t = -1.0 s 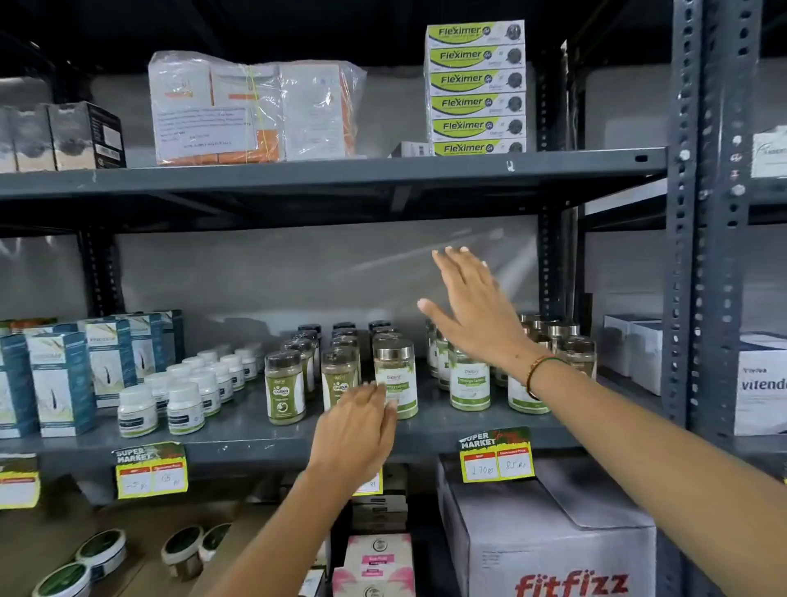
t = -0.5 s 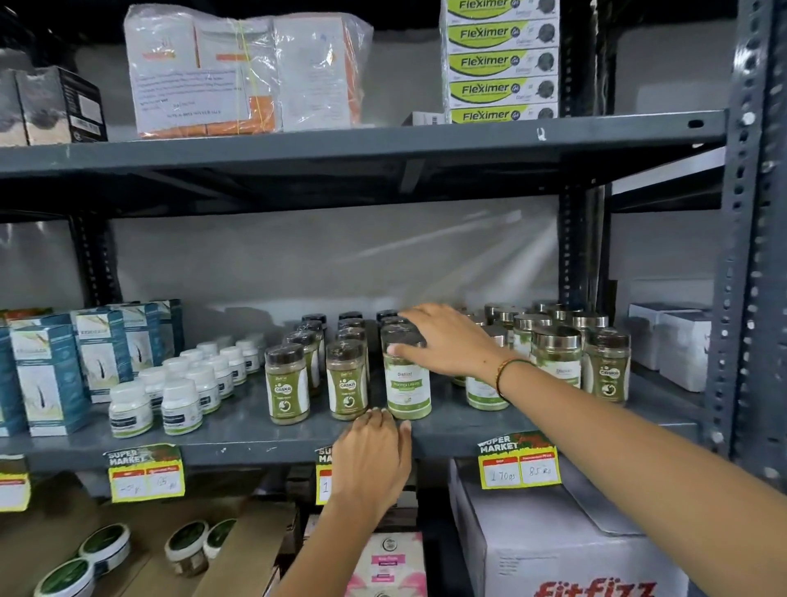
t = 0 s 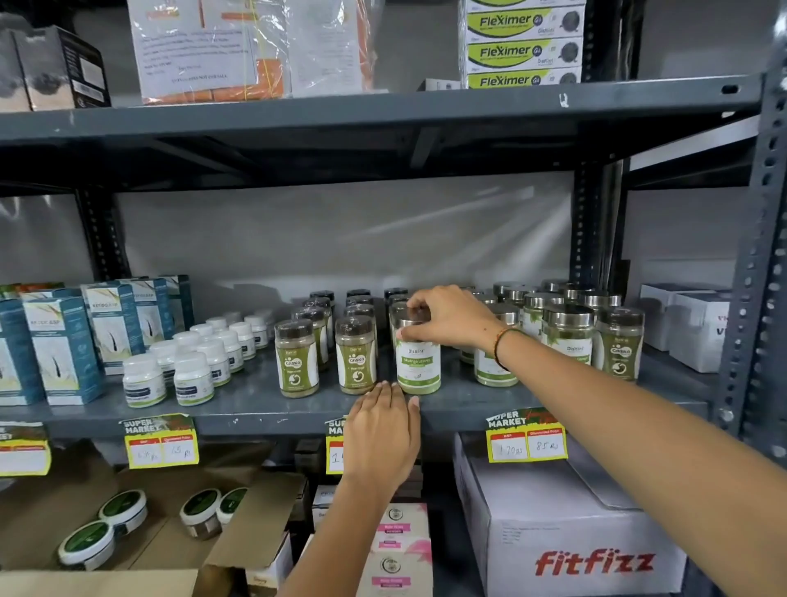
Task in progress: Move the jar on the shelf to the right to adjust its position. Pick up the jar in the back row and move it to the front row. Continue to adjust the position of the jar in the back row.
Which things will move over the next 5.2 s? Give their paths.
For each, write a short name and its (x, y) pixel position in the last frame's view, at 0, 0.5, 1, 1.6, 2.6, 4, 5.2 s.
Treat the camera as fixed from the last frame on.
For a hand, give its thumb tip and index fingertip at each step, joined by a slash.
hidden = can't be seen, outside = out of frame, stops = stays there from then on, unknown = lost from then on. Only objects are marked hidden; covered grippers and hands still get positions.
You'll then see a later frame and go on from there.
silver-lidded jar with white and green label: (417, 351) (512, 349) (668, 352) stops
dark-lidded jar with olive green label: (619, 343) (619, 343) (619, 343) (619, 343) (619, 346) (422, 352) (416, 351)
right hand: (395, 332)/(410, 313) (492, 316)/(507, 293) (632, 324)/(660, 310) (645, 326)/(675, 312) (602, 338)/(593, 310) (404, 341)/(408, 316) (560, 296)/(577, 281)

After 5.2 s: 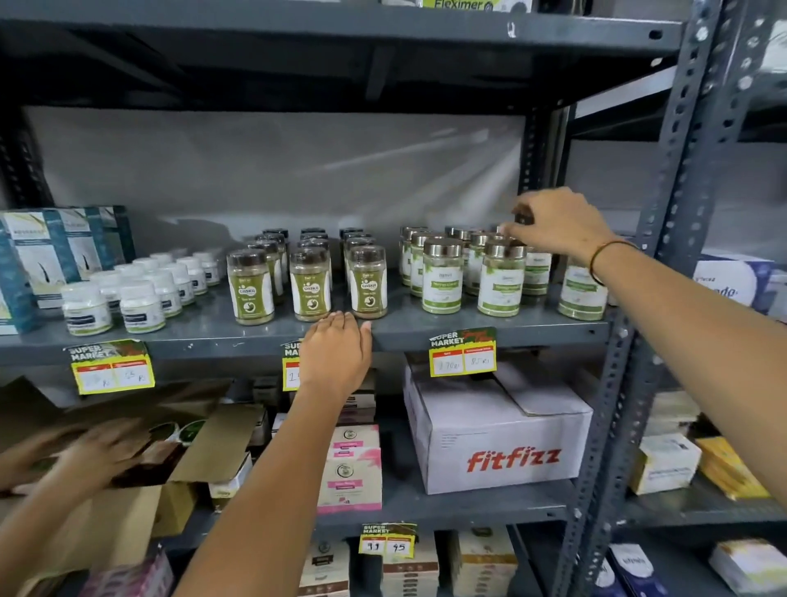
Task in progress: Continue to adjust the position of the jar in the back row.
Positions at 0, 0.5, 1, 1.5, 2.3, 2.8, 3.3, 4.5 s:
silver-lidded jar with white and green label: (584, 286) (586, 283) (569, 279) (564, 278) stops
right hand: (498, 228)/(514, 216) (556, 256)/(584, 245) (547, 265)/(558, 250) (550, 264)/(551, 239) (485, 265)/(498, 243) (461, 226)/(482, 202) (357, 280)/(358, 239) (368, 253)/(377, 219)

